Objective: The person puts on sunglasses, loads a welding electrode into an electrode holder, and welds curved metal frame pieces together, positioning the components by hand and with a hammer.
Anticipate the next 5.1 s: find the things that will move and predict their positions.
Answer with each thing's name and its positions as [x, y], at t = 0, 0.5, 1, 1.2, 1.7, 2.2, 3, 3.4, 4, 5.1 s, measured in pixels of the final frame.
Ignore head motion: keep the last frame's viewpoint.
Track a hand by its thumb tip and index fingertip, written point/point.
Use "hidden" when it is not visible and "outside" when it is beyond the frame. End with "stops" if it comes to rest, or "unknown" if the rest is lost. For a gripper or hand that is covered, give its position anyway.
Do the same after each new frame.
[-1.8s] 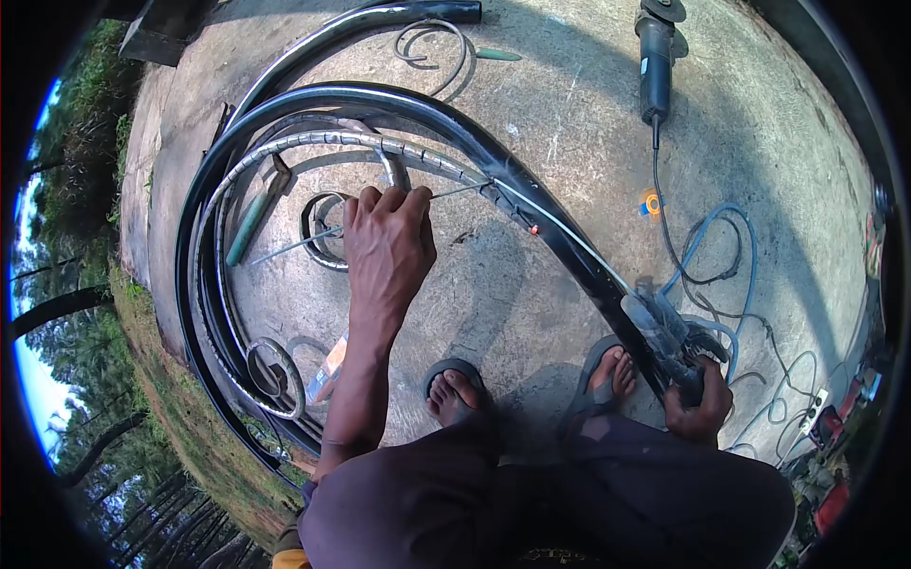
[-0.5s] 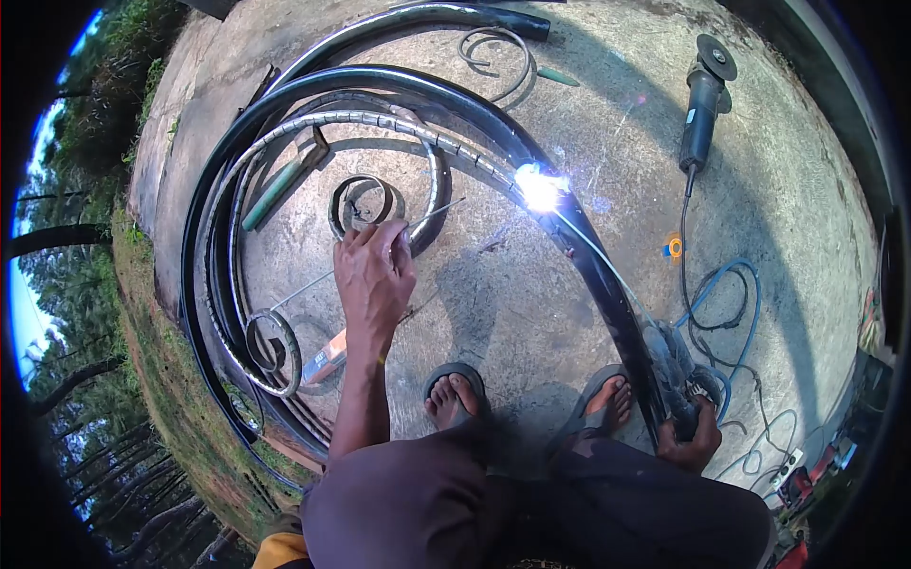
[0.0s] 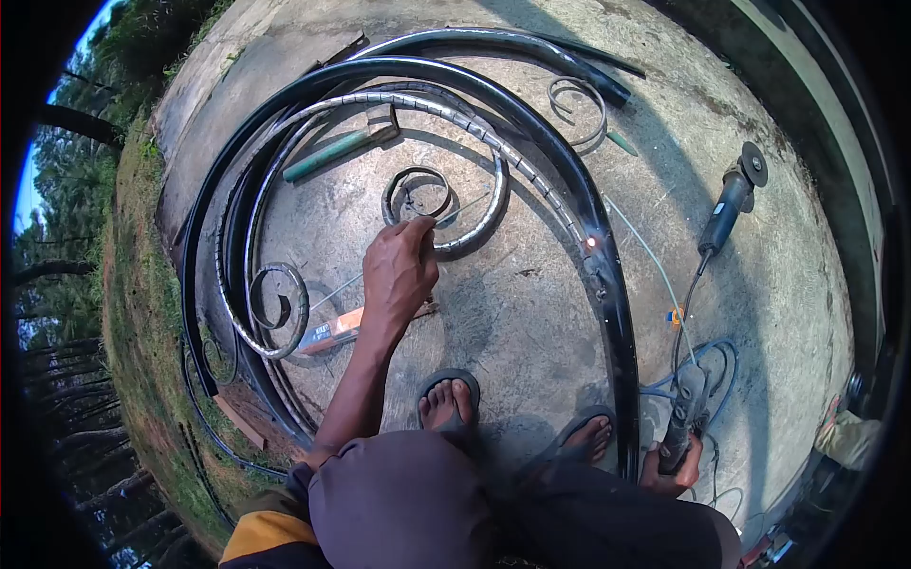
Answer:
black electrode holder with electrode: [685, 413] [591, 294] [449, 250] [431, 247] [592, 269] [623, 321] [609, 305] [608, 302] [609, 306] [602, 291]
thin welding rod: [391, 256] [346, 282] [324, 321] [358, 331] [387, 256] [414, 198] [424, 190] stops
left hand: [428, 238]/[430, 225] [359, 269]/[360, 257] [336, 314]/[335, 301] [362, 327]/[361, 317] [400, 251]/[405, 234] [423, 195]/[431, 176] [437, 184]/[442, 169] [434, 185]/[441, 168] stops
right hand: [654, 450]/[678, 433] [574, 376]/[604, 348] [450, 316]/[458, 297] [448, 327]/[452, 300] [588, 342]/[608, 308] [614, 374]/[641, 341] [606, 357]/[628, 323] [603, 354]/[624, 319] [607, 355]/[631, 318] [599, 346]/[618, 311]

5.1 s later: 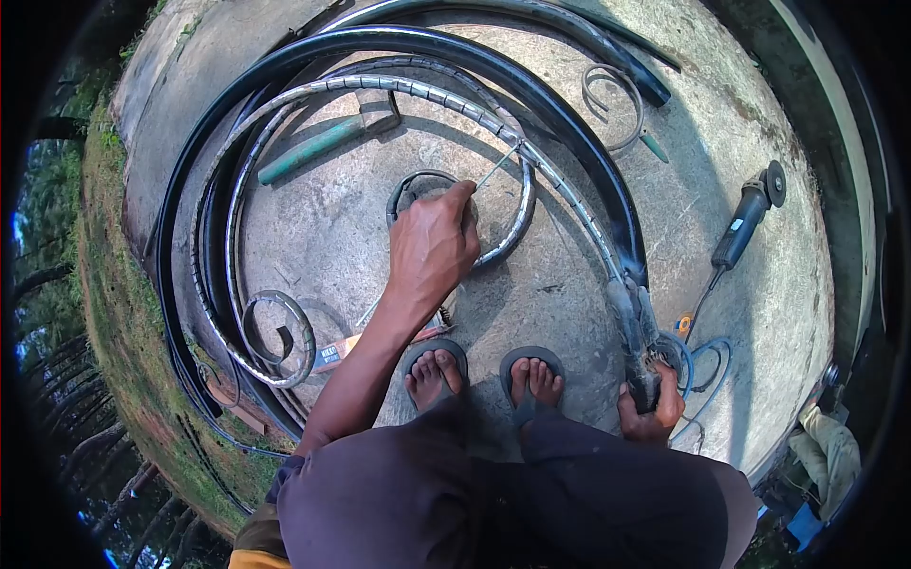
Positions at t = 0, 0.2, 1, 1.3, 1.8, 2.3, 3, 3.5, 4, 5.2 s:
black electrode holder with electrode: [638, 339] [637, 339] [655, 352] [654, 347] [689, 290] [676, 313] stops
thin welding rod: [448, 220] [449, 220] [444, 230] [447, 226] [446, 237] [356, 279] [305, 146] [338, 204] [466, 378] [451, 302]
green-handled hammer: [329, 141] [329, 141] [329, 141] [329, 141] [329, 141] [329, 141] [332, 138] [365, 198] [523, 346] [563, 326]
left hand: [463, 211]/[468, 190] [464, 210]/[469, 190] [458, 224]/[461, 200] [462, 217]/[467, 198] [450, 234]/[450, 231] [374, 264]/[374, 254] [320, 150]/[312, 134] [373, 206]/[359, 221] [510, 389]/[510, 359] [456, 315]/[461, 300]
right hand: [628, 389]/[651, 362] [628, 389]/[651, 362] [632, 394]/[662, 369] [637, 389]/[665, 364] [686, 307]/[675, 298] [677, 329]/[665, 326] [673, 324]/[696, 315] [672, 312]/[687, 294] [520, 347]/[511, 330] [565, 347]/[575, 306]

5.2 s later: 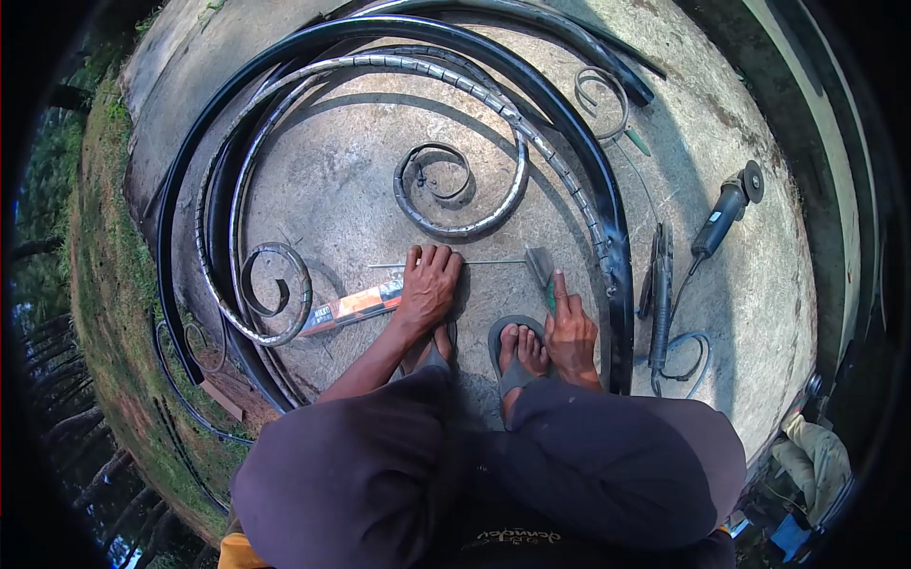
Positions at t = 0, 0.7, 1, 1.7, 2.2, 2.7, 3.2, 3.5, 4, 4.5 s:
black electrode holder with electrode: [660, 292] [660, 292] [660, 292] [660, 292] [660, 292] [660, 292] [660, 292] [660, 292] [673, 292] [652, 380]
thin welding rod: [447, 263] [446, 263] [446, 264] [448, 266] [444, 267] [451, 264] [475, 202] [462, 230] [462, 229] [504, 226]
left hand: [451, 276]/[456, 262] [453, 276]/[453, 264] [455, 274]/[453, 263] [457, 277]/[462, 266] [461, 276]/[460, 266] [464, 270]/[461, 261] [465, 218]/[465, 213] [476, 231]/[490, 216] [468, 235]/[486, 212] [506, 229]/[522, 214]
right hand: [552, 315]/[563, 272] [547, 317]/[560, 273] [549, 317]/[561, 270] [545, 314]/[556, 268] [546, 313]/[559, 265] [541, 312]/[561, 266] [545, 300]/[557, 281] [683, 286]/[698, 281] [663, 307]/[666, 306] [632, 416]/[655, 396]

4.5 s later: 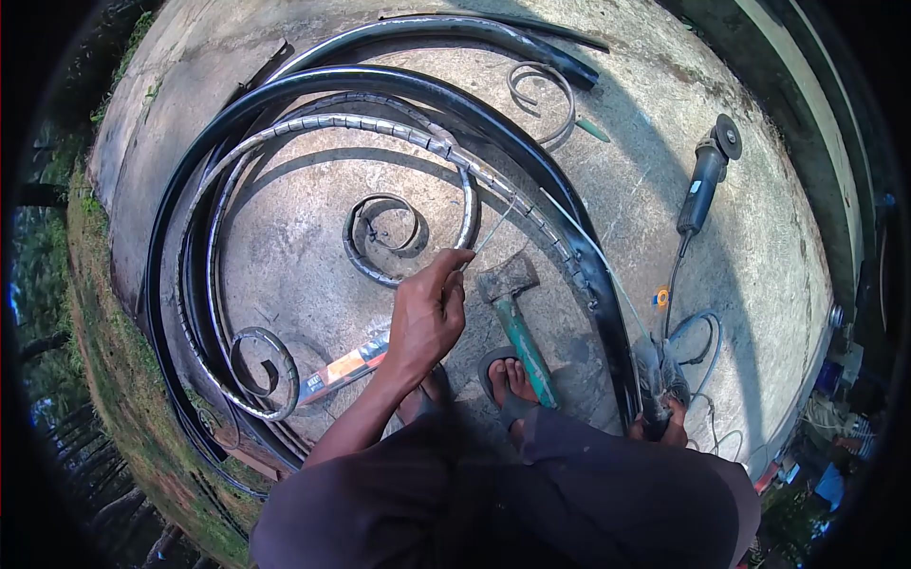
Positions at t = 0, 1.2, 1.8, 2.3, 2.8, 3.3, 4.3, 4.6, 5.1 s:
black electrode holder with electrode: [656, 384] [630, 381] [629, 377] [628, 375] [628, 373] stops
right hand: [641, 425]/[662, 400] [628, 420]/[654, 388] [627, 420]/[653, 388] [631, 417]/[653, 386] [634, 417]/[654, 386] [634, 418]/[653, 385] [638, 416]/[657, 381] stops

